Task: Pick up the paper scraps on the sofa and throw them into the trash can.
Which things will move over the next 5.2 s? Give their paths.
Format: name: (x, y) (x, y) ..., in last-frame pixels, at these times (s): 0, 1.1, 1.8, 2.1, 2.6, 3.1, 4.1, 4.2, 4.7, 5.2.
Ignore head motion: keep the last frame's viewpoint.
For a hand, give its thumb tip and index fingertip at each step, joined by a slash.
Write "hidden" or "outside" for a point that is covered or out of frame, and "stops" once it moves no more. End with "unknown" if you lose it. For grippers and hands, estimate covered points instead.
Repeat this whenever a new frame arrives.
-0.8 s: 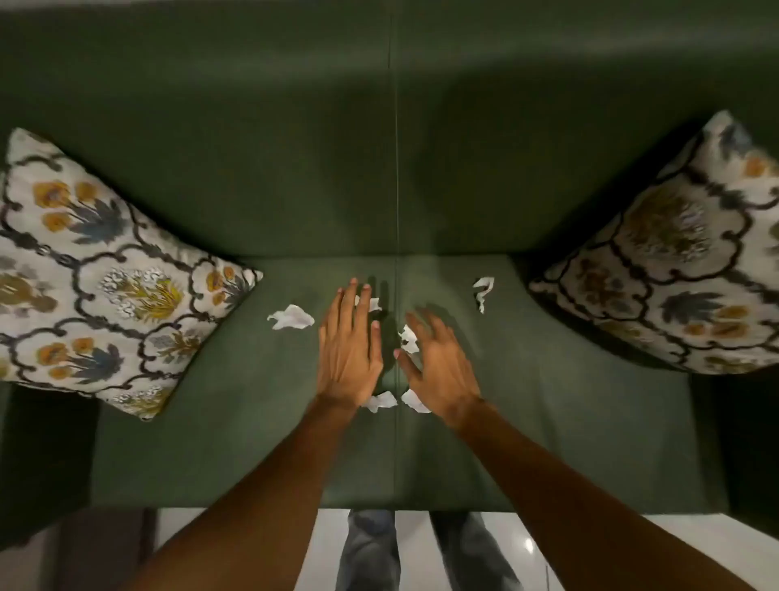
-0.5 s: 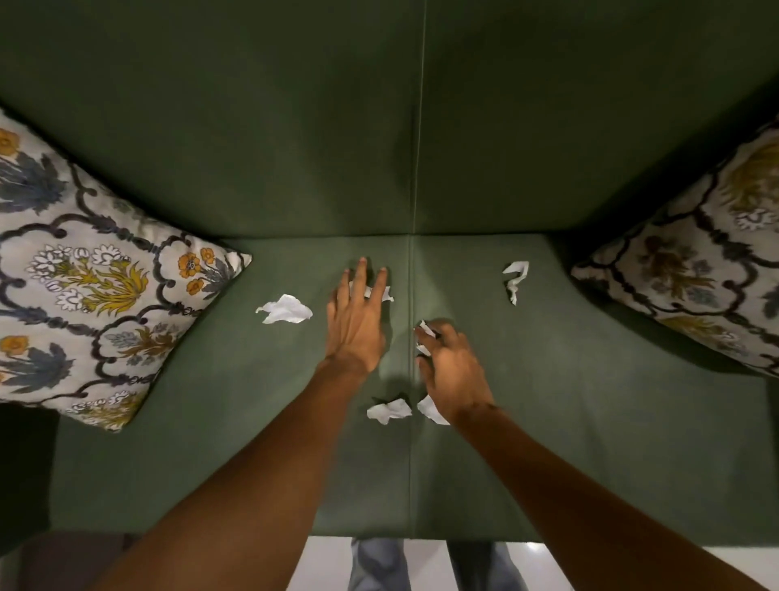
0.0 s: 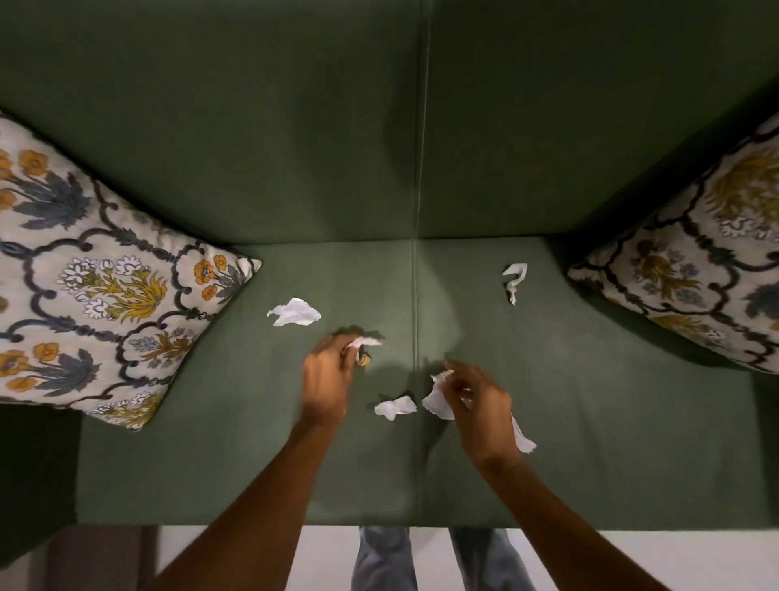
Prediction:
white paper scrap: (363, 344) (307, 421) outside outside hidden hidden hidden hidden hidden hidden
white paper scrap: (441, 396) (366, 409) outside outside hidden hidden hidden hidden hidden hidden
white paper scrap: (396, 407) (396, 407) (396, 407) (396, 407) (396, 407) (396, 407) (403, 402) (398, 408) (326, 327) (340, 391)
white paper scrap: (522, 439) (522, 439) (522, 439) (522, 439) (522, 439) (522, 439) (506, 429) (493, 424) (483, 282) (421, 353)
white paper scrap: (295, 313) (295, 313) (295, 313) (295, 313) (295, 313) (295, 313) (295, 313) (295, 313) (302, 308) (340, 377)
twisted white paper scrap: (515, 280) (515, 280) (515, 280) (515, 280) (515, 280) (515, 280) (515, 280) (515, 280) (515, 273) (444, 355)
left hand: (351, 347)/(359, 340) (314, 424)/(311, 418) outside outside outside (201, 577)/(179, 554) (398, 413)/(398, 393) (390, 408)/(392, 402) (318, 326)/(319, 321) (334, 386)/(333, 370)
right hand: (448, 384)/(443, 373) (365, 402)/(359, 398) outside outside outside (259, 559)/(242, 516) (510, 451)/(512, 428) (502, 437)/(500, 424) (487, 290)/(492, 281) (427, 355)/(426, 347)

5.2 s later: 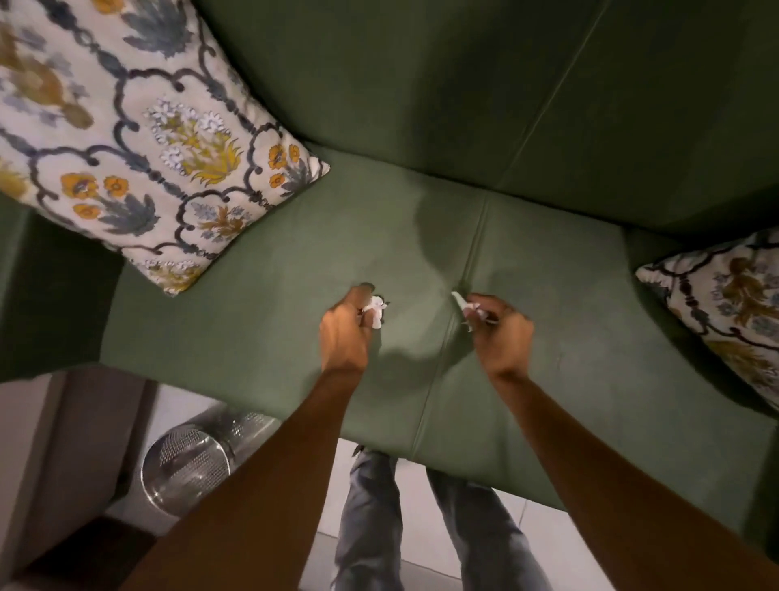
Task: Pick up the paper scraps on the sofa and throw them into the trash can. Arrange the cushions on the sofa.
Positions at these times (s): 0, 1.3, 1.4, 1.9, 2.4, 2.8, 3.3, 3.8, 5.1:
white paper scrap: (375, 317) (172, 476) (170, 473) hidden hidden hidden hidden hidden hidden
white paper scrap: (464, 305) (131, 490) (126, 491) hidden hidden hidden hidden hidden hidden
white paper scrap: (376, 305) (175, 465) (169, 462) hidden hidden hidden hidden hidden hidden
twisted white paper scrap: (483, 314) (190, 471) (185, 470) hidden hidden hidden hidden hidden hidden
floral patterned cushion: (140, 128) (140, 128) (140, 128) (140, 128) (140, 128) (140, 128) (115, 98) (239, 89) (628, 210)
floral patterned cushion: (730, 305) (730, 305) (730, 305) (730, 305) (730, 305) (730, 305) (730, 305) (730, 305) outside
left hand: (372, 311)/(374, 296) (154, 490)/(156, 468) (155, 492)/(155, 470) (145, 495)/(132, 470) (139, 393)/(106, 375) (109, 249)/(70, 252) (98, 161)/(65, 166) (186, 122)/(158, 102) outside
right hand: (469, 309)/(470, 301) (167, 496)/(174, 464) (168, 500)/(170, 469) (137, 485)/(152, 455) (172, 397)/(207, 345) (170, 207)/(231, 146) (184, 154)/(267, 111) (290, 191)/(376, 164) outside

